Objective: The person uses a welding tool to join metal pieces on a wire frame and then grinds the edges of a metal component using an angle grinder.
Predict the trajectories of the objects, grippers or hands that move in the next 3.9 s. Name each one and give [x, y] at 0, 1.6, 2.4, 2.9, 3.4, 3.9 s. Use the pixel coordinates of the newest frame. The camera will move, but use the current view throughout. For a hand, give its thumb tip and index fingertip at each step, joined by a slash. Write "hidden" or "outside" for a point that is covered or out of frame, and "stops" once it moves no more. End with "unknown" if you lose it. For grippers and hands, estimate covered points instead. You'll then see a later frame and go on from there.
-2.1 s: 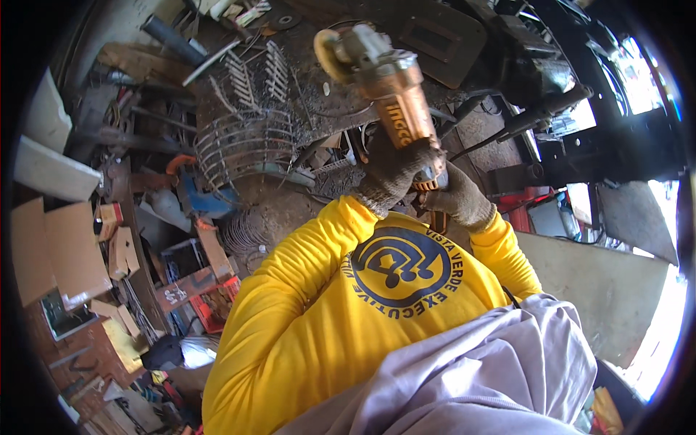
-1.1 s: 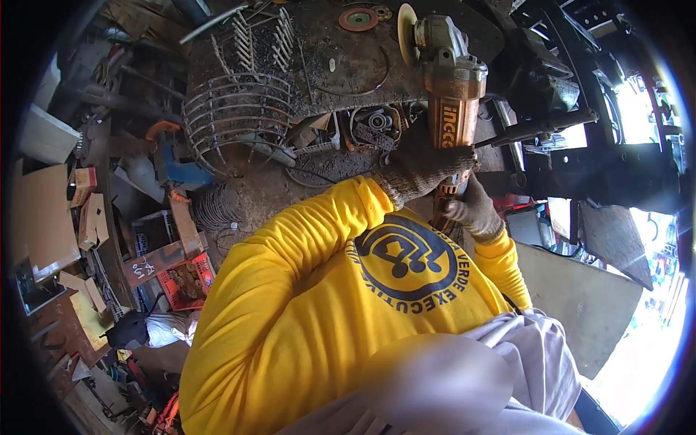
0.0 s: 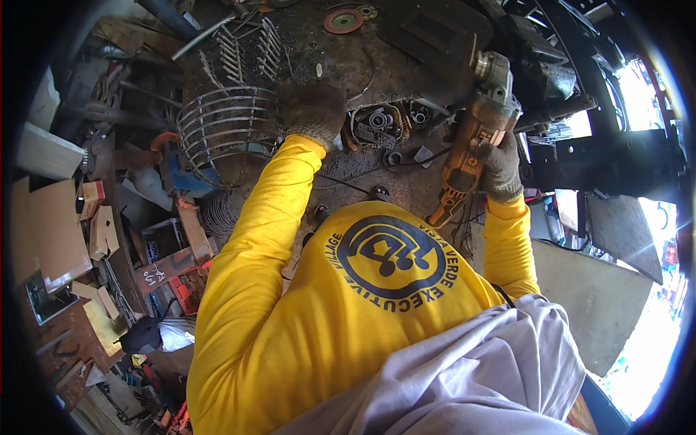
orange angle grinder: [484, 125] [402, 138] [401, 139] [395, 136] stops
short curved metal rod: hidden [320, 142] [319, 137] [318, 137] [318, 135] [311, 130]
left hand: [332, 101]/[330, 98] [307, 149]/[298, 134] [303, 146]/[296, 131] [300, 147]/[294, 134] [304, 142]/[291, 133] [301, 138]/[293, 128]
right hand: [473, 143]/[474, 115] [403, 181]/[418, 132] [400, 180]/[415, 134] [398, 175]/[414, 135] [400, 178]/[413, 128] [400, 178]/[417, 134]

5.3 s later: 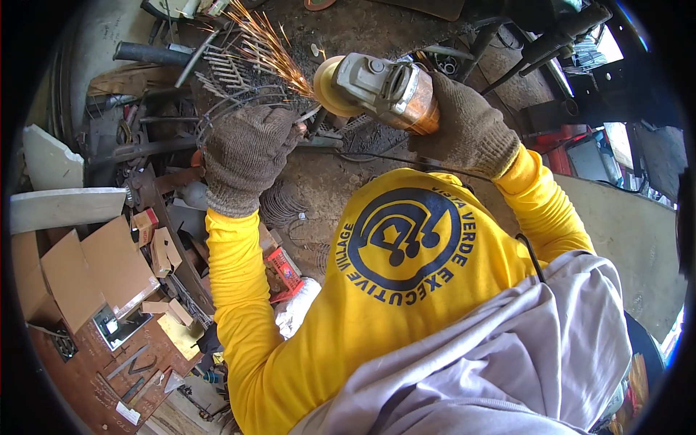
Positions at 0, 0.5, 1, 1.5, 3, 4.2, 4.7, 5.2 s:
orange angle grinder: [399, 96] [389, 99] [385, 96] [390, 95] [391, 82] [382, 83] [384, 82] [386, 79]
left hand: [297, 124]/[288, 120] [291, 139]/[286, 127] [288, 135]/[280, 126] [289, 130]/[278, 122] [293, 121]/[283, 113] [284, 124]/[279, 118] [283, 125]/[273, 120] [283, 123]/[277, 113]
right hand: [413, 137]/[420, 87] [415, 139]/[412, 81] [409, 137]/[407, 77] [412, 138]/[409, 78] [411, 125]/[409, 66] stops

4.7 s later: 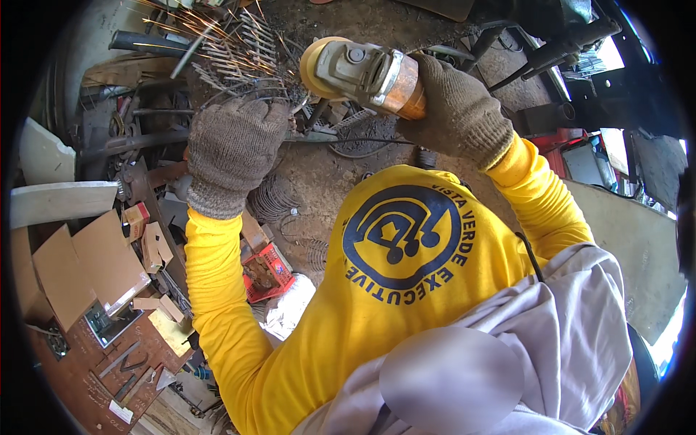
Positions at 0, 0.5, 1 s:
left hand: [282, 121]/[272, 115] [281, 118]/[276, 109] [281, 111]/[274, 101]

